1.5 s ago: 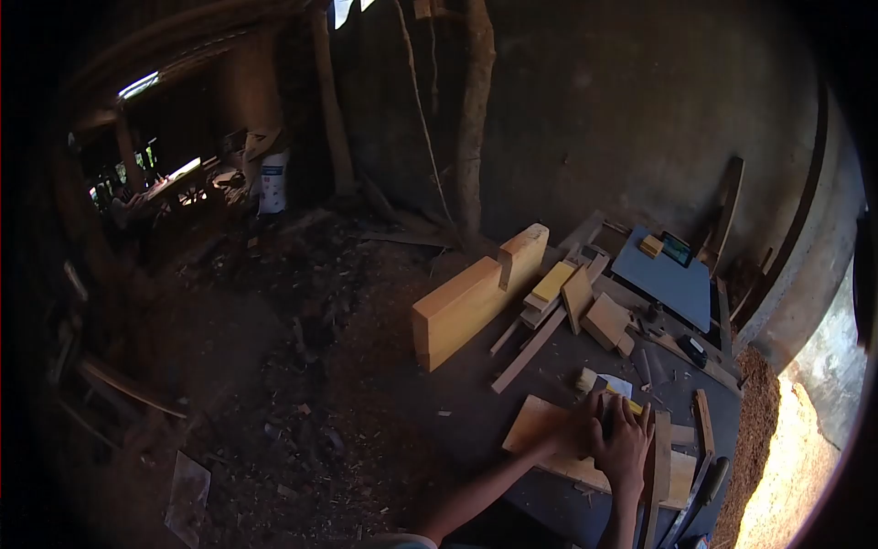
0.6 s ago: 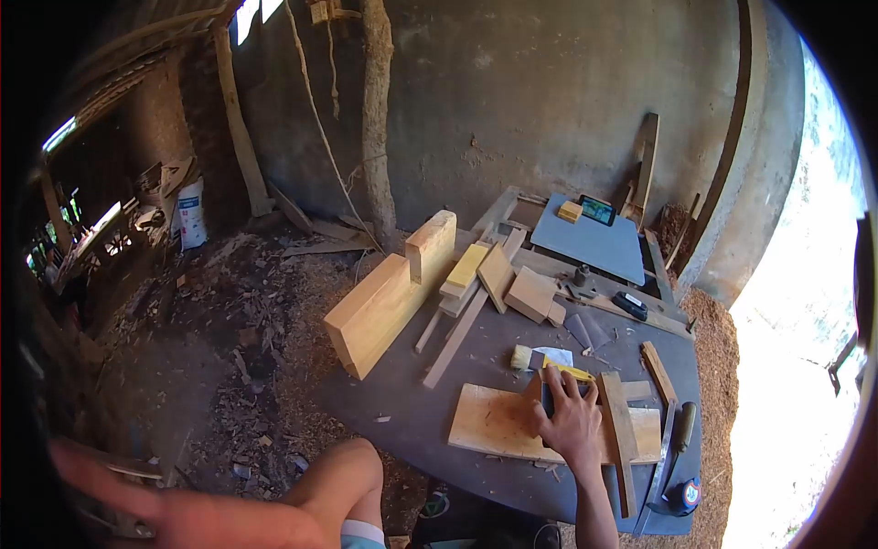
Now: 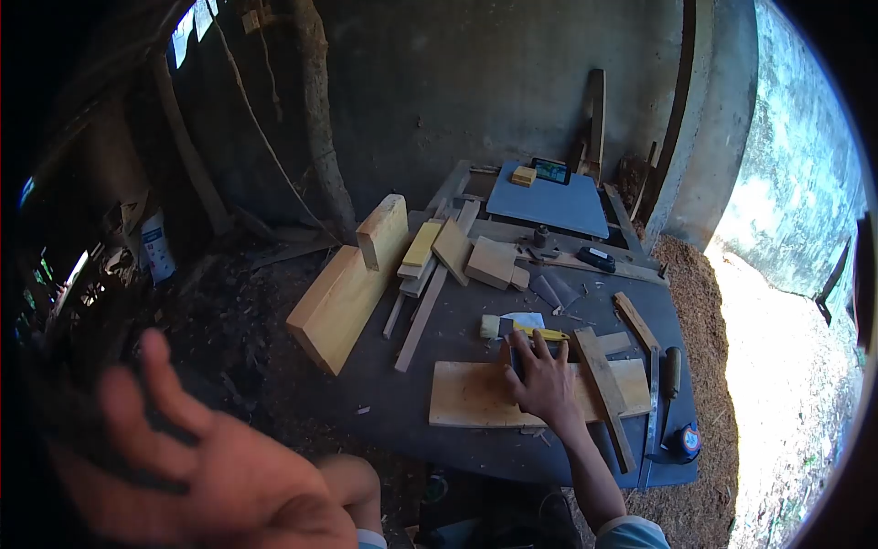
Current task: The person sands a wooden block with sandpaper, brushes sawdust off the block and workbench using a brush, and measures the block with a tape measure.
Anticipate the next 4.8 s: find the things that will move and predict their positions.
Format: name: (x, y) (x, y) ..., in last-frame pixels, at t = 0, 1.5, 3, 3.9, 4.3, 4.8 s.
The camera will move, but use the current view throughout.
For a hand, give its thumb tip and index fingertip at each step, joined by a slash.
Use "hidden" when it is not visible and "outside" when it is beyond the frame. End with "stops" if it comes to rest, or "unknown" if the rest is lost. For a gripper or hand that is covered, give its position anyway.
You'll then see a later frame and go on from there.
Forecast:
small wooden block: (506, 376) (523, 381) (524, 389) (525, 387) (524, 389) (518, 390)
dark sandpaper piece: (516, 360) (532, 354) (527, 352) (516, 340) hidden hidden
right hand: (508, 367)/(518, 328) (520, 359)/(529, 321) (514, 344)/(526, 316) (508, 332)/(517, 307) (506, 331)/(513, 304) (516, 370)/(522, 334)

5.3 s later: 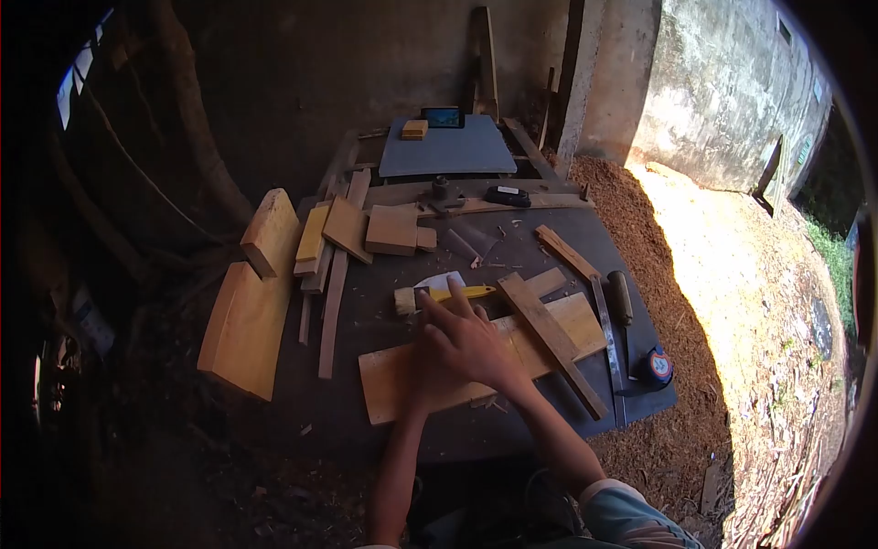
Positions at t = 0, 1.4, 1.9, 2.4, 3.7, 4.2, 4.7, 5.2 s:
small wooden block: (446, 368) (440, 342) (433, 336) (433, 329) (442, 330) (443, 337) (445, 339) (437, 334)
dark sandpaper piece: hidden (489, 286) (455, 328) hidden hidden hidden hidden hidden
left hand: (475, 360)/(443, 314) (465, 371)/(445, 319) (408, 323)/(419, 304) (409, 291)/(428, 282) (431, 305)/(434, 286) (430, 305)/(438, 291) (436, 313)/(433, 293) (434, 298)/(429, 282)
right hand: (431, 328)/(430, 290) (483, 294)/(479, 267) (458, 352)/(442, 292) (449, 328)/(432, 282) (448, 278)/(429, 261) (451, 285)/(430, 264) (458, 283)/(424, 255) (441, 287)/(411, 261)

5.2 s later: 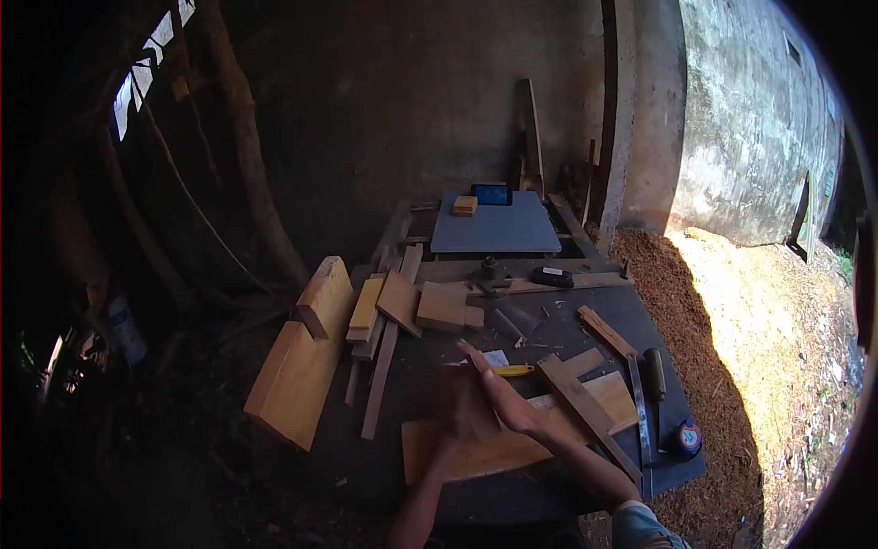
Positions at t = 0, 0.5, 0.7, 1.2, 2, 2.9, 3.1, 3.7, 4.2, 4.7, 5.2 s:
small wooden block: (479, 409) (479, 404) (476, 403) (475, 408) (480, 400) (478, 422) (475, 419) (472, 419) (475, 415) (495, 417) (485, 396)
dark sandpaper piece: hidden (477, 372) (473, 370) (479, 373) (486, 376) (499, 376) (501, 373) (502, 377) (504, 378) (490, 369) (503, 386)
left hand: (479, 377)/(475, 361) (460, 380)/(468, 369) (459, 377)/(464, 365) (468, 380)/(462, 356) (465, 377)/(467, 369) (488, 398)/(488, 382) (485, 394)/(491, 381) (481, 392)/(496, 382) (485, 389)/(486, 366) (520, 418)/(487, 412) (485, 403)/(472, 376)
right hand: (488, 369)/(461, 342) (483, 372)/(465, 356) (481, 374)/(462, 354) (481, 376)/(461, 348) (492, 368)/(474, 360) (505, 365)/(481, 367) (508, 364)/(487, 366) (511, 362)/(490, 364) (509, 363)/(487, 363) (507, 364)/(484, 371) (507, 391)/(499, 338)

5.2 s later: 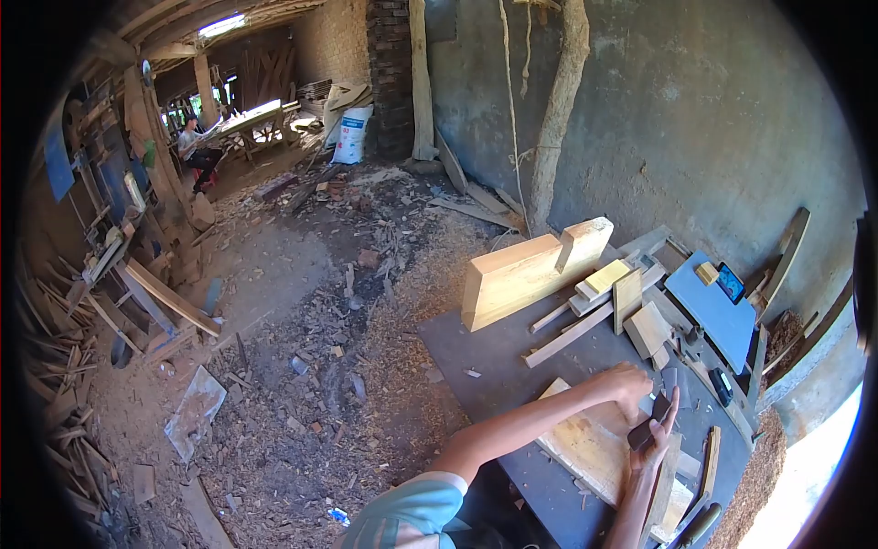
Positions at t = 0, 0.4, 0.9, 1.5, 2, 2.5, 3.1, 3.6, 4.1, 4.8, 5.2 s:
dark sandpaper piece: (650, 420) (658, 403) (652, 404) (653, 411) (652, 424) (643, 432) (640, 436) (641, 436) (651, 424) (644, 431) (643, 440)
left hand: (626, 420)/(634, 394) (619, 430)/(631, 409) (619, 434)/(626, 412) (621, 431)/(632, 415) (619, 437)/(632, 417) (623, 438)/(625, 419) stops
right hand: (654, 424)/(676, 386) (678, 419)/(661, 386) (655, 423)/(645, 402) (666, 419)/(665, 380) (657, 421)/(649, 403) (657, 410)/(650, 399) (656, 415)/(649, 388) (655, 413)/(657, 386) (656, 413)/(667, 375) (651, 419)/(660, 388) (653, 416)/(658, 390)

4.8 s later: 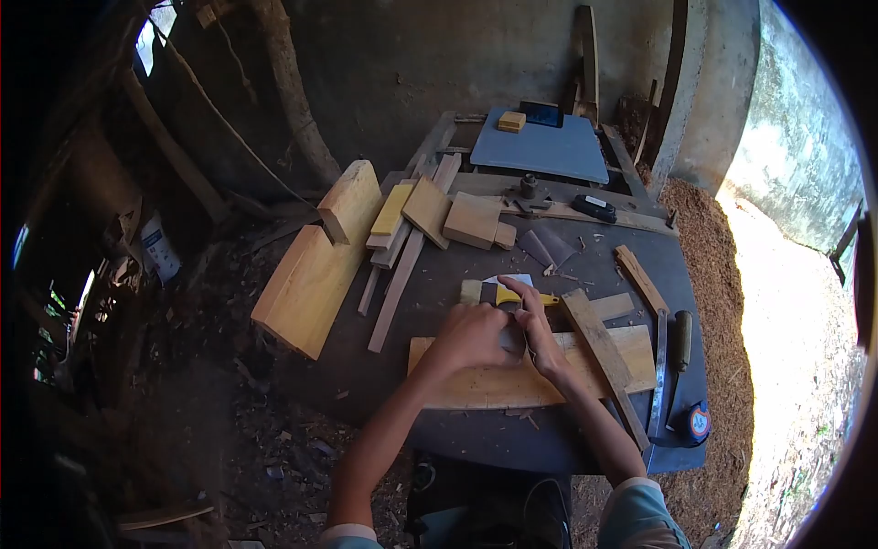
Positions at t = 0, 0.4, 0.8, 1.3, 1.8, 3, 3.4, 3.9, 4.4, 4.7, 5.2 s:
dark sandpaper piece: (521, 334) (527, 343) (521, 342) (525, 336) (528, 338) hidden hidden (539, 346) (541, 342) (534, 353) (534, 346)
left hand: (511, 355)/(501, 334) (506, 357)/(497, 335) (514, 361)/(502, 335) (516, 363)/(505, 334) (516, 362)/(506, 341) (522, 354)/(509, 334) (524, 356)/(509, 331) (533, 343)/(524, 325) (530, 337)/(532, 329) (516, 319)/(505, 322) (514, 327)/(507, 328)
right hand: (516, 320)/(507, 278) (514, 317)/(505, 283) (508, 313)/(503, 270) (518, 303)/(508, 274) (516, 312)/(510, 282) (519, 315)/(508, 286) (520, 313)/(507, 292) (539, 304)/(511, 294) (543, 300)/(514, 295) (526, 310)/(505, 300) (526, 308)/(510, 290)

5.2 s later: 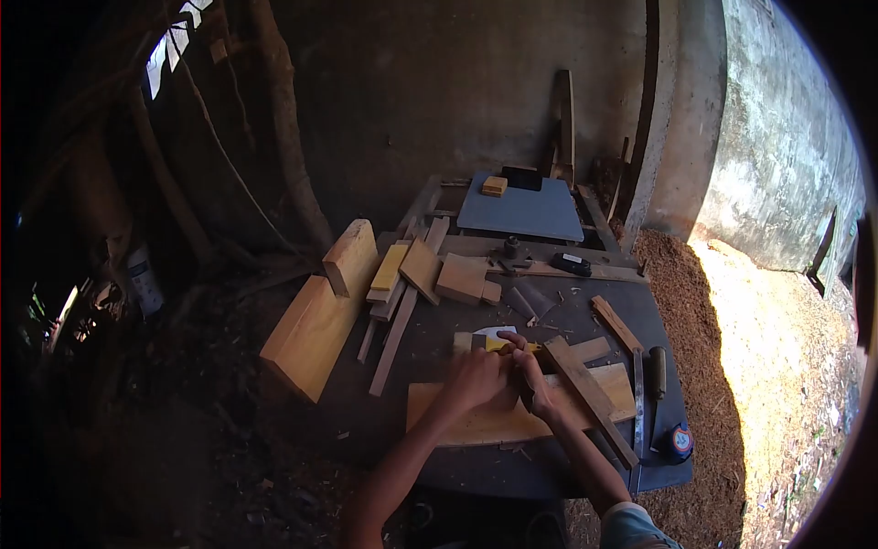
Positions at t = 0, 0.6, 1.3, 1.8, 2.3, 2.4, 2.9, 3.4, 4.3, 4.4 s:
small wooden block: (506, 387) (503, 391) (505, 386) (507, 389) (486, 386) (485, 385) (510, 380) stops
dark sandpaper piece: (524, 383) (521, 384) (524, 379) (524, 382) (503, 378) (503, 379) (549, 381) (525, 382) (527, 362) (529, 370)
left hand: (506, 367)/(499, 370) (508, 363)/(494, 372) (507, 368)/(501, 373) (508, 366)/(497, 375) (512, 384)/(501, 369) (511, 381)/(500, 367) (522, 393)/(522, 376) (526, 389)/(514, 361) (510, 395)/(502, 374) (509, 396)/(501, 376)
right hand: (517, 350)/(501, 336) (516, 360)/(501, 331) (516, 341)/(506, 322) (516, 342)/(501, 323) (495, 341)/(482, 336) (495, 342)/(488, 349) (564, 349)/(544, 362) (528, 338)/(522, 352) (534, 379)/(526, 342) (522, 374)/(521, 340)

